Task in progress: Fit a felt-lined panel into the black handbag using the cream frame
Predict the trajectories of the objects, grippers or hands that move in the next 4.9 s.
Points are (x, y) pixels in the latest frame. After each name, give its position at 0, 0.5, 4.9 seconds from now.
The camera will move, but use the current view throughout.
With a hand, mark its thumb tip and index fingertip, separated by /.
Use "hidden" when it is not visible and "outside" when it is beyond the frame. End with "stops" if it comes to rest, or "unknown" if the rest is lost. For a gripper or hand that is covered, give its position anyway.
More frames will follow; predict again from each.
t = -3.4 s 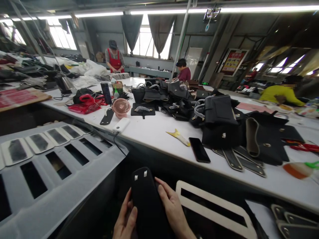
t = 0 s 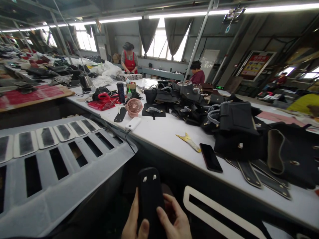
left hand: (141, 211)/(136, 190) (145, 201)/(142, 190) unknown
right hand: (159, 208)/(160, 197) (161, 200)/(159, 198) (119, 217)/(122, 218)

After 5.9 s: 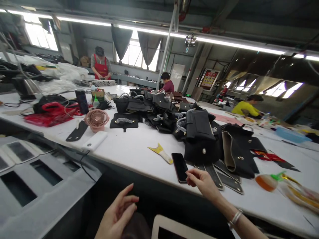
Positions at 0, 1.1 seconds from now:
right hand: (186, 171)/(185, 177) (129, 125)/(129, 117)

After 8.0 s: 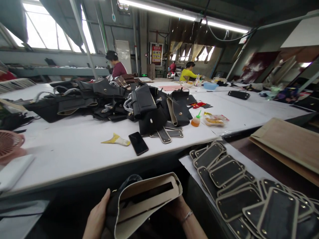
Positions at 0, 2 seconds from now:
black handbag shell with wrapped handle: (140, 206) (147, 202)
left hand: (114, 191)/(116, 197) (121, 189)/(127, 189)
right hand: (170, 182)/(163, 188) (173, 173)/(165, 176)

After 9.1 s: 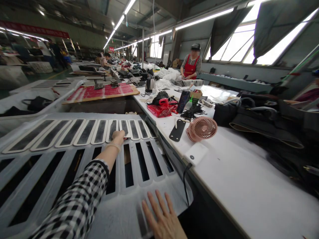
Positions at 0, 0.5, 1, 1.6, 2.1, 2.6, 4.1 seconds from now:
cream-edged panel with black felt insert: (124, 129) (121, 122) (124, 120) (133, 101) outside hidden hidden
left hand: (122, 129)/(122, 131) (113, 117)/(115, 119) (117, 117)/(119, 119) (129, 124)/(129, 118) outside unknown
right hand: (150, 221)/(143, 204) (137, 217)/(134, 199) (118, 227)/(118, 208) outside/(140, 207) unknown

